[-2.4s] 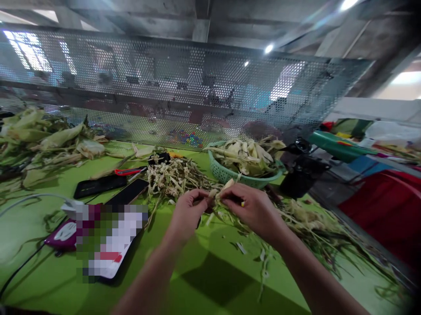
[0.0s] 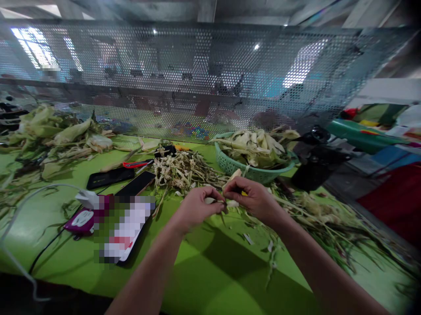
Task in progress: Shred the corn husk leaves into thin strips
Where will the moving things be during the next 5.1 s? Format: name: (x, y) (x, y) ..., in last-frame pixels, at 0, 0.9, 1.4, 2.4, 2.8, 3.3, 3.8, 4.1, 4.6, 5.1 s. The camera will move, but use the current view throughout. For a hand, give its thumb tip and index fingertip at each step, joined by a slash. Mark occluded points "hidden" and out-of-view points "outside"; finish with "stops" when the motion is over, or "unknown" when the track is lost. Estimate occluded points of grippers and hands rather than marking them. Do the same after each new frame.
pale corn husk piece with shredded strips: (225, 196) (221, 190) (218, 191) (217, 190) (219, 190) (223, 188) (220, 188) (219, 190) (221, 191) (218, 195)
left hand: (225, 206)/(225, 204) (214, 200)/(217, 200) (217, 192)/(211, 190) (216, 192)/(210, 190) (210, 193)/(213, 193) (228, 200)/(227, 188) (211, 187)/(211, 179) (215, 188)/(217, 187) (222, 191)/(222, 192) (214, 192)/(214, 190)
right hand: (225, 193)/(227, 195) (223, 199)/(221, 202) (221, 194)/(221, 196) (220, 194)/(220, 196) (220, 194)/(218, 195) (225, 187)/(223, 187) (225, 189)/(224, 189) (221, 193)/(222, 195) (219, 195)/(221, 198) (227, 191)/(228, 193)

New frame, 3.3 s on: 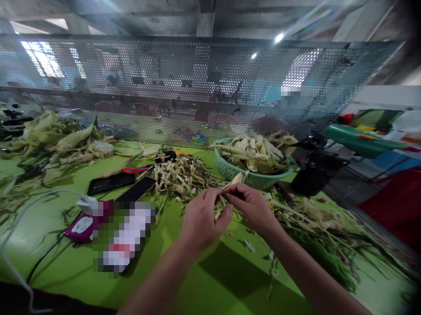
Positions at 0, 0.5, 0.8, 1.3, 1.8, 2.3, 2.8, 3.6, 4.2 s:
pale corn husk piece with shredded strips: (222, 193) (220, 194) (218, 195) (221, 197) (217, 200) (221, 211) (219, 204) stops
left hand: (227, 206)/(226, 194) (210, 193)/(211, 185) (215, 194)/(216, 192) (221, 197)/(222, 198) (214, 197)/(214, 196) (226, 209)/(219, 210) (223, 200)/(215, 199) (223, 201)/(215, 199) (216, 202)/(213, 198)
right hand: (224, 193)/(223, 193) (225, 195)/(224, 195) (221, 199)/(221, 200) (219, 201)/(221, 204) (227, 196)/(227, 199) (222, 202)/(223, 206) (227, 199)/(226, 201) (225, 200)/(224, 202) (222, 202)/(219, 199)

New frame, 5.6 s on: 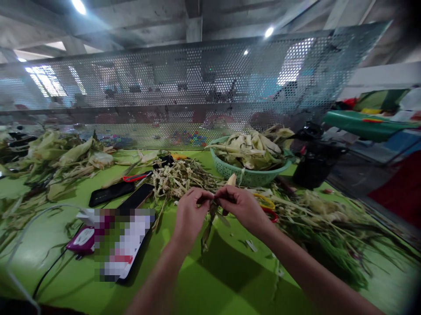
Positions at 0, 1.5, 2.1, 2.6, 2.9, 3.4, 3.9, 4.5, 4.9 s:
left hand: (207, 199)/(213, 199) (204, 194)/(203, 192) (207, 197)/(207, 194) (211, 199)/(208, 197) (213, 199)/(208, 197) (211, 200)/(206, 198) (210, 201)/(208, 199) (209, 199)/(206, 196) (210, 199)/(205, 196)
right hand: (217, 200)/(216, 199) (214, 196)/(216, 200) (214, 198)/(215, 201) (221, 189)/(223, 188) (223, 198)/(221, 196) (216, 200)/(216, 204) (220, 202)/(214, 201) (218, 205)/(211, 192) (218, 203)/(215, 197)

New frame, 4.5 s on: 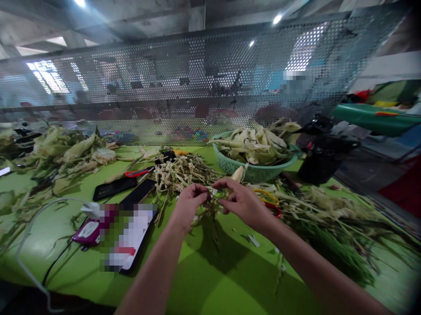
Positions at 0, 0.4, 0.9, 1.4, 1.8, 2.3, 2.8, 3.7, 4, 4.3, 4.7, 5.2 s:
left hand: (212, 194)/(208, 192) (213, 194)/(208, 191) (211, 199)/(212, 196) (216, 203)/(215, 201) (213, 196)/(211, 195) (210, 197)/(215, 196) (213, 195)/(213, 194) (210, 197)/(214, 194) (209, 197)/(215, 195) (209, 196)/(213, 194) (213, 195)/(214, 196) (215, 196)/(215, 195)
right hand: (220, 201)/(213, 187) (221, 198)/(217, 193) (215, 197)/(216, 198) (216, 195)/(217, 197) (218, 196)/(214, 191) (222, 198)/(216, 197) stops

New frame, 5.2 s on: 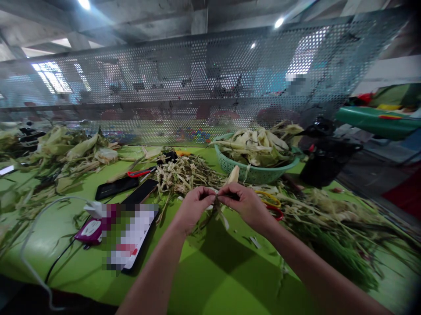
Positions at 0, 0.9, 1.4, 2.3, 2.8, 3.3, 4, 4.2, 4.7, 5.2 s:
pale corn husk piece with shredded strips: (217, 199) (218, 199) (218, 199) (217, 197) (219, 194) (223, 193) (222, 193) (222, 191) (219, 191) (217, 194)
left hand: (217, 197)/(216, 195) (217, 198)/(218, 195) (214, 198)/(217, 195) (211, 195)/(213, 196) (202, 192)/(205, 193) (214, 198)/(214, 197) (218, 197)/(217, 193) (218, 194)/(217, 193) (217, 195)/(216, 194) (219, 200)/(215, 200)
right hand: (219, 197)/(219, 197) (220, 195)/(221, 196) (220, 196)/(219, 197) (221, 194)/(221, 194) (229, 191)/(225, 192) (228, 184)/(230, 185) (225, 186)/(226, 187) (227, 185)/(228, 185) (226, 187)/(226, 188) (223, 191)/(220, 189)

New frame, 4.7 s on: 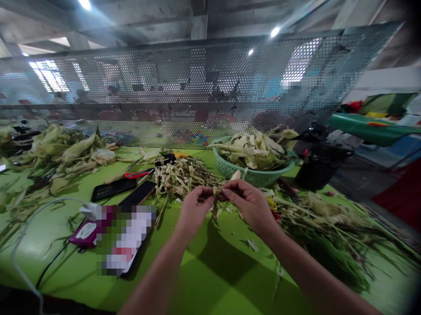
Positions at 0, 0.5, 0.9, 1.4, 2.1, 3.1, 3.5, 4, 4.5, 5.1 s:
pale corn husk piece with shredded strips: (217, 193) (215, 196) (219, 200) (217, 198) (217, 199) (209, 197) (208, 198) (210, 198) (209, 200) (206, 198)
red-handled scissors: (273, 211) (273, 211) (273, 211) (273, 211) (249, 203) (257, 221) (248, 220) (246, 217) (245, 216) (259, 217)
left hand: (216, 197)/(215, 196) (217, 202)/(213, 203) (219, 199)/(219, 200) (214, 199)/(214, 199) (212, 195)/(209, 194) (207, 191)/(206, 193) (206, 191)/(206, 192) (207, 194)/(208, 192) (209, 194)/(209, 195) (203, 191)/(203, 192)
right hand: (224, 190)/(224, 190) (221, 194)/(218, 192) (223, 194)/(222, 195) (231, 184)/(226, 179) (263, 207)/(251, 189) (249, 231)/(246, 207) (243, 231)/(239, 211) (243, 229)/(239, 209) (239, 224)/(239, 212) (265, 218)/(257, 204)

